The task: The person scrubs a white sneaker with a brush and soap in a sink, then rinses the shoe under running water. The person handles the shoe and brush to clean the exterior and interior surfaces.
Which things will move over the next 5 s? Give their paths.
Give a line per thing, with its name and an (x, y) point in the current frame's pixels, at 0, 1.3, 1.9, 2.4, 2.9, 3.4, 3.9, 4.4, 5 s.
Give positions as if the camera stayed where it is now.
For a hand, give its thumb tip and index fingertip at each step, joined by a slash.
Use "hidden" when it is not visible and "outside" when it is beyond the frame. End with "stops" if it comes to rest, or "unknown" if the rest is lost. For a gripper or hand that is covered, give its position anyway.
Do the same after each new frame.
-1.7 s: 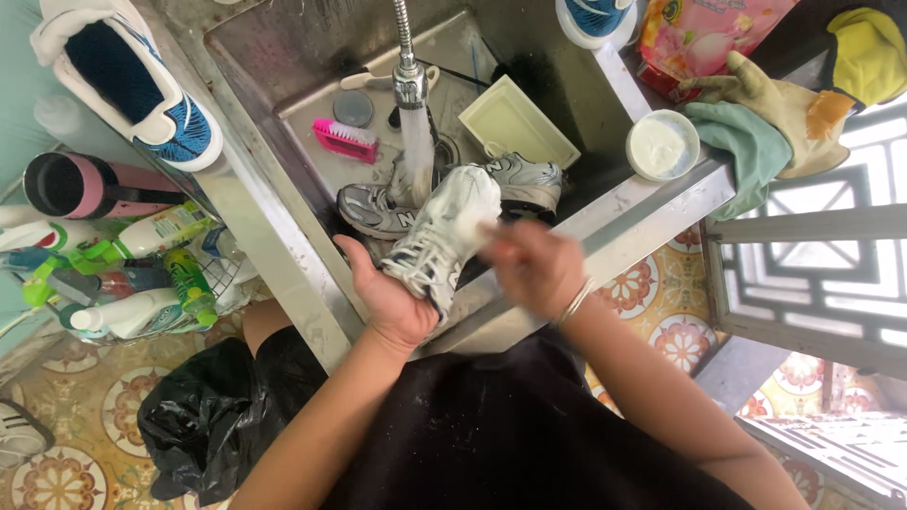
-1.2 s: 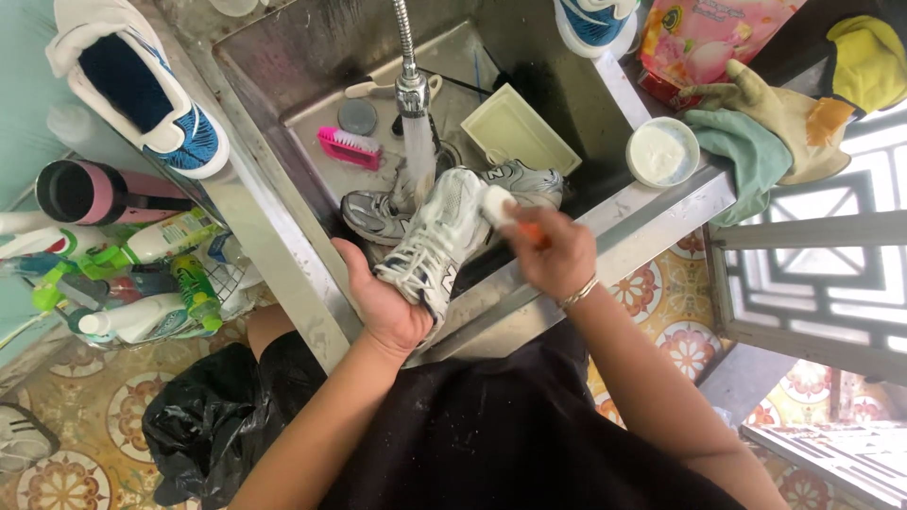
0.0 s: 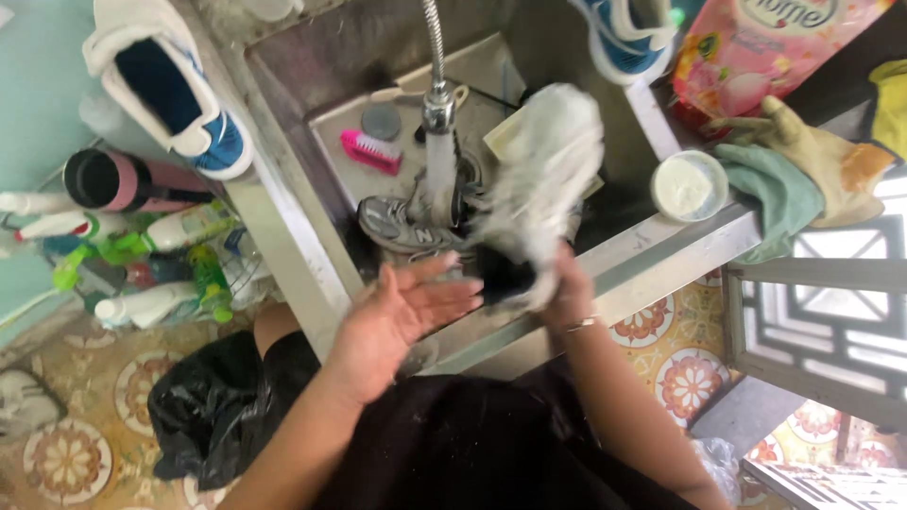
white New Balance sneaker: (536, 191) (322, 268) (317, 272) (326, 282) (368, 251) (385, 223) (418, 229) (396, 212) (427, 225)
orange-handled scrub brush: hidden (459, 187) (408, 195) (408, 195) (408, 195) hidden hidden hidden hidden
black shoe brush: (522, 102) (522, 102) (502, 128) (486, 97) (480, 155) (469, 267) (413, 288) (412, 315) (439, 289)
pale sneaker with black-patterned sole: hidden (394, 170) (339, 144) stops
left hand: (371, 264)/(437, 263) (256, 258)/(354, 252) (248, 264)/(339, 253) (260, 269)/(351, 265) (319, 244)/(375, 234) (336, 220)/(388, 207) (372, 216)/(427, 210) (346, 207)/(402, 188) (378, 216)/(417, 197)
right hand: (556, 252)/(531, 225) (399, 201)/(412, 188) (520, 133)/(522, 151) (493, 132)/(517, 112) (444, 311)/(445, 302) (528, 292)/(516, 261) (438, 273)/(441, 264) (433, 310)/(433, 298) (454, 273)/(457, 263)

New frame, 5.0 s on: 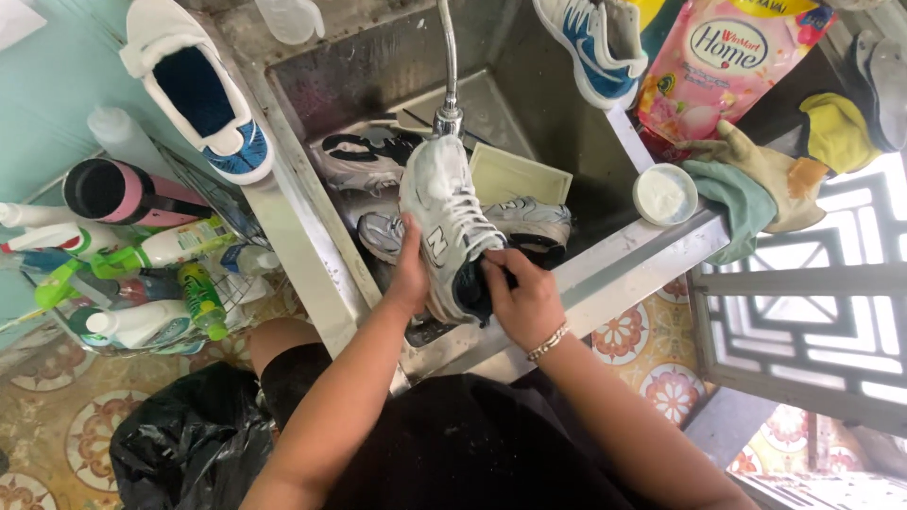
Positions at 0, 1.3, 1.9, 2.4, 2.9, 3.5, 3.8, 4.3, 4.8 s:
white New Balance sneaker: (449, 227) (444, 222) (410, 200) (435, 217) (414, 202) (437, 218) (437, 213) (437, 218) (427, 213)
black shoe brush: (495, 266) (496, 268) (467, 267) (483, 261) (474, 287) (480, 280) (473, 264) (470, 273) (474, 261)
left hand: (405, 218)/(436, 202) (392, 215)/(428, 197) (368, 205)/(403, 184) (387, 199)/(425, 186) (372, 196)/(413, 189) (396, 202)/(423, 199) (393, 204)/(426, 198) (390, 200)/(421, 187) (374, 203)/(419, 188)
right hand: (486, 265)/(488, 256) (493, 266)/(493, 256) (472, 282)/(473, 282) (483, 261)/(479, 251) (485, 304)/(477, 288) (493, 299)/(492, 296) (470, 259)/(469, 257) (469, 281)/(470, 276) (479, 272)/(475, 258)

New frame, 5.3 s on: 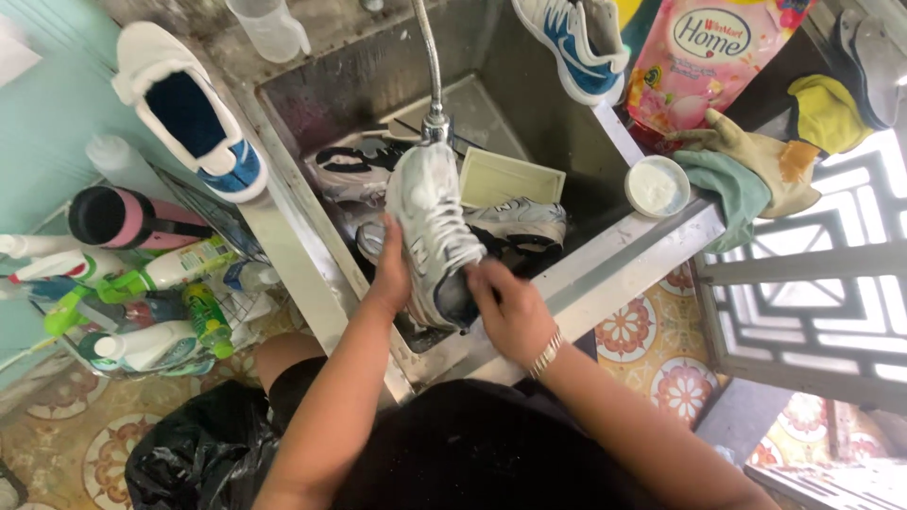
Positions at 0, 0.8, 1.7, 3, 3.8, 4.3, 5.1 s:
white New Balance sneaker: (434, 234) (418, 227) (423, 223) (413, 222) (412, 225) (440, 237) (416, 242)
black shoe brush: (475, 275) (458, 288) (460, 282) (455, 287) (461, 279) (480, 261) (454, 289)
left hand: (380, 218)/(427, 207) (373, 219)/(420, 200) (370, 212)/(412, 196) (366, 214)/(402, 200) (363, 215)/(397, 196) (394, 223)/(424, 209) (366, 224)/(415, 213)
right hand: (474, 280)/(472, 271) (479, 309)/(473, 295) (472, 296)/(469, 288) (468, 302)/(462, 292) (479, 293)/(474, 282) (478, 262)/(480, 254) (453, 294)/(447, 282)

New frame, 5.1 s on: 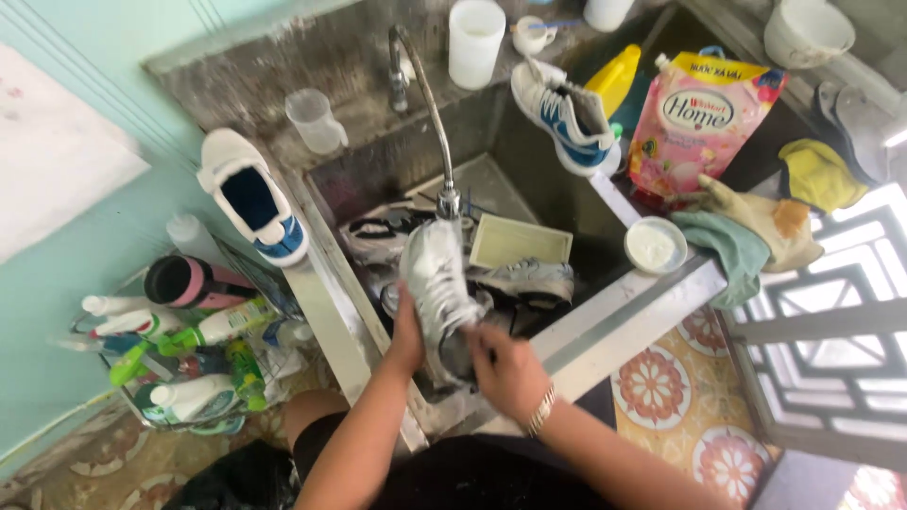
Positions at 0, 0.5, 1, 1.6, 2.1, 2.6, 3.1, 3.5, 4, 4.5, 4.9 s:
white New Balance sneaker: (441, 300) (427, 296) (452, 310) (443, 295) (486, 303) (456, 290) (489, 309) (477, 302) (443, 292) (425, 320) (450, 330)
black shoe brush: (475, 340) (470, 347) (487, 336) (490, 356) (522, 339) (502, 353) (526, 341) (514, 347) (494, 357) (504, 291) hidden
left hand: (396, 284)/(440, 274) (388, 285)/(435, 273) (404, 291)/(441, 277) (399, 274)/(447, 267) (440, 281)/(476, 272) (412, 271)/(457, 261) (438, 289)/(474, 278) (436, 286)/(463, 274) (395, 274)/(428, 260) (377, 297)/(422, 286) (410, 299)/(446, 301)
right hand: (474, 345)/(469, 334) (488, 363)/(482, 349) (485, 339)/(484, 331) (504, 370)/(500, 358) (516, 339)/(517, 331) (523, 377)/(510, 359) (527, 342)/(525, 334) (516, 352)/(511, 342) (515, 381)/(507, 366) (520, 312)/(517, 295) (466, 281)/(444, 293)

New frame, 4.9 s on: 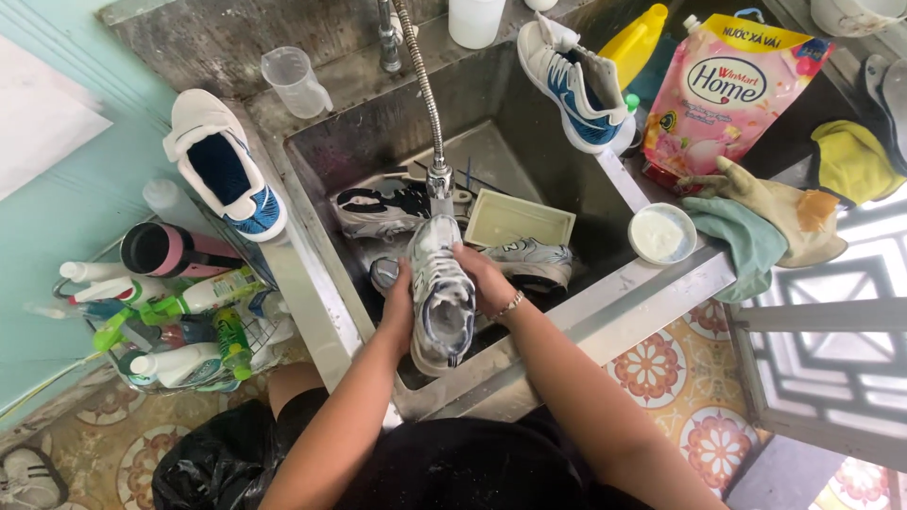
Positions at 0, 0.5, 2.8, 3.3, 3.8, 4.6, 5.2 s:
white New Balance sneaker: (441, 293) (441, 279) (456, 268) (444, 277) (445, 269) (451, 278) (449, 284)
left hand: (400, 259)/(439, 262) (403, 248)/(431, 263) (441, 223)/(441, 220) (429, 216)/(430, 218) (428, 219)/(429, 219) (431, 236)/(423, 224) (443, 220)/(428, 231)
right hand: (460, 244)/(437, 254) (446, 245)/(440, 235) unknown

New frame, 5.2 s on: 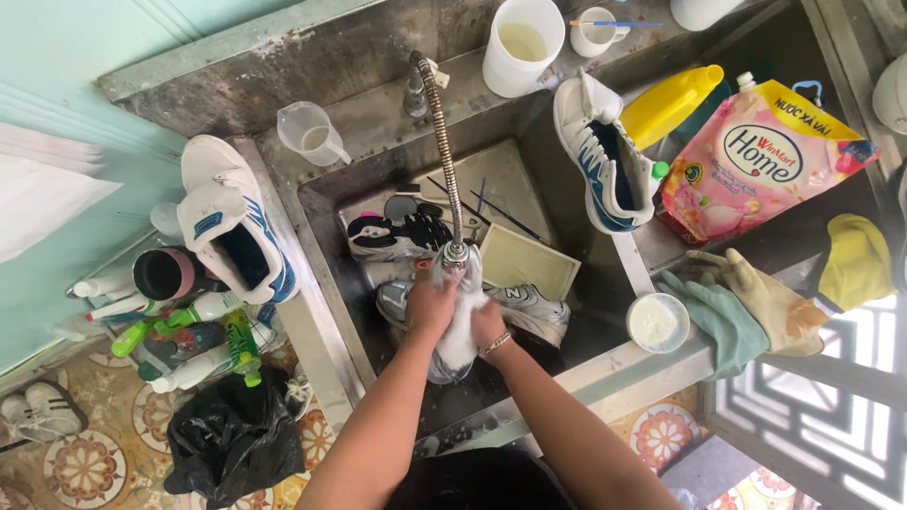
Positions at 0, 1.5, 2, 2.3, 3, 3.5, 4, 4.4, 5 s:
white New Balance sneaker: (453, 315) (485, 267) (484, 270) (462, 258) (464, 273) (492, 268) (493, 273) (490, 279) (487, 281)
left hand: (456, 274)/(440, 273) (451, 272)/(453, 289) (452, 269)/(454, 276) (448, 262)/(450, 265) (445, 267)/(442, 286) (464, 257)/(464, 255) (458, 267)/(461, 268) (457, 278)/(462, 271) (469, 274)/(473, 271)
right hand: (473, 310)/(474, 295) (467, 278)/(487, 252) (484, 265)/(490, 259) (474, 254)/(480, 247) (492, 234)/(466, 239) (487, 248)/(535, 227) (491, 252)/(534, 238) (505, 240)/(534, 241) (503, 238)/(501, 247)

